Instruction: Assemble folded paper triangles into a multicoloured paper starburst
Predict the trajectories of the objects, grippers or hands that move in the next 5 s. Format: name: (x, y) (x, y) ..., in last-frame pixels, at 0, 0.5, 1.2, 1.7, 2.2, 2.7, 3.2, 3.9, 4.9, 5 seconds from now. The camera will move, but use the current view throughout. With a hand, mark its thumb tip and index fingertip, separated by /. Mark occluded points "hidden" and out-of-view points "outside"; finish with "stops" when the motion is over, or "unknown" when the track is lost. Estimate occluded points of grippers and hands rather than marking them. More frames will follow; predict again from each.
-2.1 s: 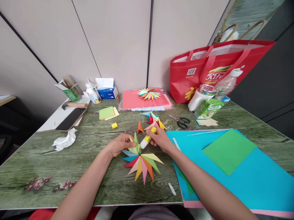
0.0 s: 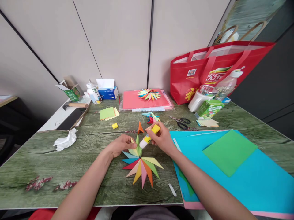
yellow glue stick: (150, 136) (174, 117) (158, 134) (151, 141) (149, 144) (149, 150) (169, 116) (180, 125) stops
right hand: (148, 131)/(151, 129) (171, 119)/(174, 119) (158, 138)/(155, 134) (150, 146)/(148, 141) (148, 147)/(147, 145) (148, 144)/(160, 155) (169, 116)/(167, 118) (161, 125)/(155, 117) (143, 142)/(143, 138) (141, 144)/(142, 138)

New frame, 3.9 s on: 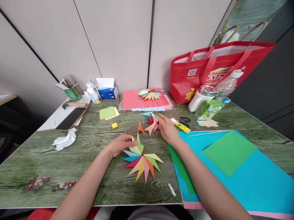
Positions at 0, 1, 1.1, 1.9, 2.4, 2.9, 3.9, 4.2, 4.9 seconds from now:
orange folded paper triangle: (140, 127) (140, 127) (140, 127) (140, 127) (140, 127) (140, 127) (140, 128) (145, 133) (145, 135)
right hand: (161, 125)/(155, 116) (143, 142)/(143, 138) (141, 144)/(141, 138) (139, 146)/(139, 142) (139, 147)/(138, 139) (161, 121)/(161, 130) (145, 136)/(140, 133) (146, 136)/(145, 132) (144, 137)/(146, 137)

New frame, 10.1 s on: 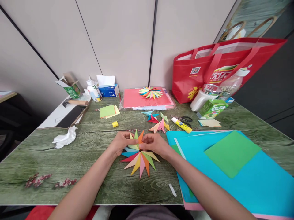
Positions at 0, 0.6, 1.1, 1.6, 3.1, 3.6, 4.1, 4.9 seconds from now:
multicoloured paper starburst: (140, 152) (140, 153) (146, 139) (143, 141) (144, 138) (144, 145) (144, 143) (145, 135)
orange folded paper triangle: (141, 138) (142, 139) (151, 129) (148, 131) (143, 127) (138, 136) (136, 134) (136, 142)
left hand: (141, 143)/(137, 140) (142, 145)/(137, 141) (133, 128)/(133, 128) (140, 136)/(137, 136) (135, 130)/(136, 126) (137, 139)/(139, 138) (138, 138)/(140, 137) (139, 142)/(142, 136)
right hand: (139, 147)/(141, 144) (140, 150)/(142, 147) (146, 135)/(148, 134) (142, 138)/(146, 137) (147, 142)/(146, 129) (150, 145)/(146, 134) (150, 139)/(148, 128) (155, 139)/(155, 134)

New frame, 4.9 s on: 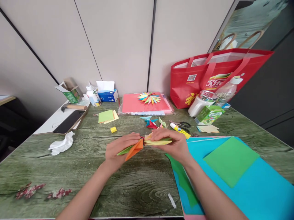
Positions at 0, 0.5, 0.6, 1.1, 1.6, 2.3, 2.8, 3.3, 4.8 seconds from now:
multicoloured paper starburst: (143, 142) (144, 146) (144, 144) (142, 151) (142, 153) stops
yellow glue stick: (180, 130) (180, 130) (180, 130) (180, 130) (180, 130) (180, 130) (180, 130) (180, 130) (153, 141)
orange folded paper triangle: (135, 150) (136, 158) (134, 149) (136, 143) stops
left hand: (138, 149)/(140, 143) (137, 156)/(138, 149) (140, 151)/(138, 141) (139, 151)/(139, 149) (140, 153)/(141, 149) (141, 153)/(140, 151) (141, 152)/(138, 151) (141, 152)/(137, 151) (139, 151)/(139, 150)
right hand: (153, 147)/(154, 141) (157, 151)/(158, 150) (154, 145)/(154, 140) (147, 149)/(147, 141) (141, 146)/(138, 146) (140, 147)/(139, 148) (140, 148)/(139, 145) (140, 152)/(138, 148) (153, 141)/(150, 139)

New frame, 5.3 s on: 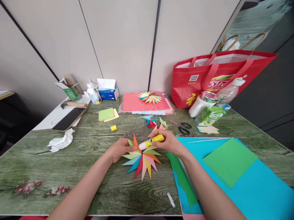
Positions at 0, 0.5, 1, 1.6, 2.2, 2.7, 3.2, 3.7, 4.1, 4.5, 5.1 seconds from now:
right hand: (153, 143)/(151, 139) (152, 145)/(150, 139) (149, 140)/(152, 137) (148, 140)/(151, 140) (150, 145)/(151, 141) (150, 139)/(153, 134) (151, 140)/(152, 134) (151, 144)/(152, 138) (149, 141)/(151, 137) (149, 141)/(151, 136) (151, 145)/(150, 140)

